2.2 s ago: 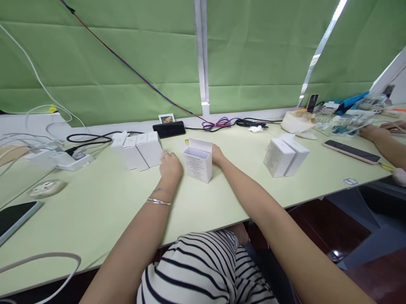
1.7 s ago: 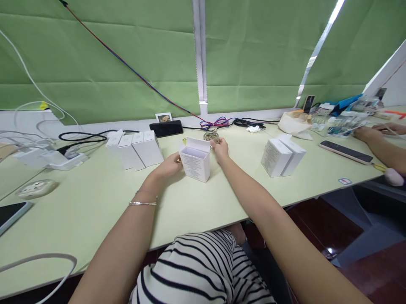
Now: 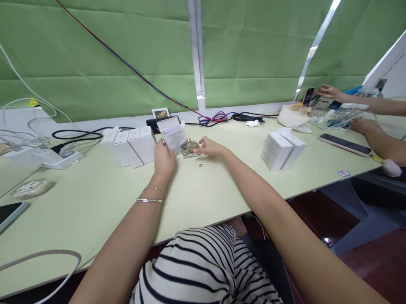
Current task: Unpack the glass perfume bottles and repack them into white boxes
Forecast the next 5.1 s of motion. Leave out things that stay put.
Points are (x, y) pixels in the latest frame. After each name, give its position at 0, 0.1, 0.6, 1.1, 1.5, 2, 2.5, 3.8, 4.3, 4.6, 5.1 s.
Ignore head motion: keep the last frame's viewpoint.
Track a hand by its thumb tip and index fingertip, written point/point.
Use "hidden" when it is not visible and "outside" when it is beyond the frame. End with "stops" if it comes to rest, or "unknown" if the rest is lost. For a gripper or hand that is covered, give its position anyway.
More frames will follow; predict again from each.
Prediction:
small gold bottle collar: (200, 165) (200, 165) (199, 150) (198, 137) (193, 141) stops
left hand: (170, 151)/(166, 140) (168, 149)/(164, 138) (188, 146)/(185, 137) (190, 153)/(190, 145) stops
right hand: (193, 155)/(198, 147) (196, 162)/(202, 154) (192, 167)/(194, 166) (198, 139)/(195, 136) (194, 139)/(187, 137) (191, 140)/(192, 139) (190, 141)/(189, 140) (191, 142)/(189, 143) stops

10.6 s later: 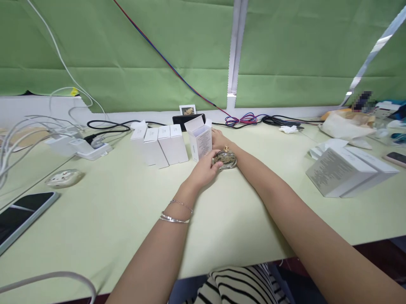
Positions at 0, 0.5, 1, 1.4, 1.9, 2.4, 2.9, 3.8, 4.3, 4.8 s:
white perfume box: (204, 137) (202, 137) (202, 137) (202, 137) (202, 137) (202, 137) (215, 140) (228, 151) (228, 148) (228, 147)
round glass perfume bottle: (226, 160) (227, 156) (229, 158) (229, 158) (229, 158) (229, 158) (236, 141) (238, 147) hidden hidden
tall gold perfume cap: hidden (237, 128) (246, 135) (232, 144) (230, 144) (228, 145) (241, 137) (242, 137) hidden hidden
left hand: (221, 162)/(224, 153) (222, 159)/(225, 151) (226, 161)/(227, 152) (226, 161)/(227, 151) (225, 159)/(224, 149) (209, 151)/(191, 131) (215, 156)/(212, 147) (230, 160)/(227, 151) (229, 158)/(226, 150) (231, 158)/(216, 135)

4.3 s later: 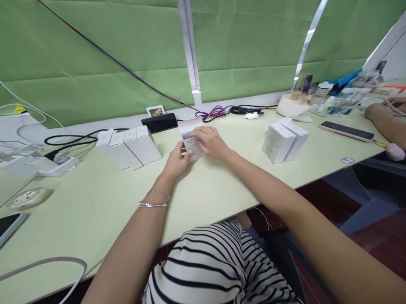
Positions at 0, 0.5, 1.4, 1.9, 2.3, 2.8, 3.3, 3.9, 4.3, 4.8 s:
left hand: (193, 150)/(191, 144) (194, 149)/(179, 132) (196, 150)/(186, 136) (180, 136)/(181, 140) (181, 137)/(180, 132) (180, 139)/(183, 136) (180, 140)/(184, 136) (186, 142)/(177, 140) (186, 142)/(179, 140) (186, 142)/(181, 138)
right hand: (197, 141)/(189, 138) (201, 133)/(209, 118) (199, 128)/(196, 127) (200, 129)/(197, 130) (199, 131)/(196, 133) (200, 132)/(197, 135) (200, 132)/(197, 136) (200, 132)/(197, 136) (201, 132)/(193, 135) (200, 132)/(193, 135)

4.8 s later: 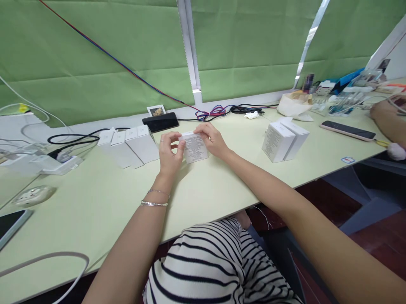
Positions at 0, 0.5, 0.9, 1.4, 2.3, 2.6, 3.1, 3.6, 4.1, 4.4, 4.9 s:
left hand: (186, 141)/(180, 137) (185, 141)/(180, 139) (185, 142)/(180, 136) (185, 141)/(182, 138) (180, 136)/(180, 140) (182, 139)/(177, 139) (191, 143)/(185, 142) (193, 144)/(187, 141) (193, 144)/(186, 141) (193, 144)/(182, 140) (194, 143)/(185, 136)
right hand: (199, 131)/(193, 134) (200, 133)/(192, 134) (199, 133)/(190, 134) (198, 134)/(190, 135) (198, 128)/(196, 132) (198, 128)/(195, 134) (200, 128)/(194, 134) (194, 131)/(189, 135) (191, 130)/(192, 136) stops

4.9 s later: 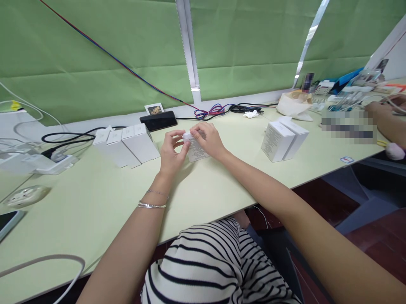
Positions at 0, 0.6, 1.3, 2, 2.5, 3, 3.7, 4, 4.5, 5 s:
white perfume box: (196, 146) (196, 147) (195, 146) (195, 146) (194, 147) (194, 147) (195, 147) (195, 147) (191, 143) (180, 139)
left hand: (192, 143)/(183, 135) (191, 142)/(184, 137) (188, 144)/(189, 135) (187, 144)/(188, 138) (187, 144)/(187, 138) (187, 144)/(187, 138) (187, 144)/(188, 138) (187, 144)/(189, 139) (188, 146)/(178, 129) (152, 143)/(129, 129)
right hand: (189, 129)/(192, 135) (190, 129)/(191, 135) (197, 125)/(195, 130) (200, 127)/(194, 129) (205, 131)/(197, 132) (206, 133)/(197, 135) (198, 134)/(197, 136) (201, 135)/(198, 138) (193, 147)/(191, 130) (183, 153)/(187, 148)

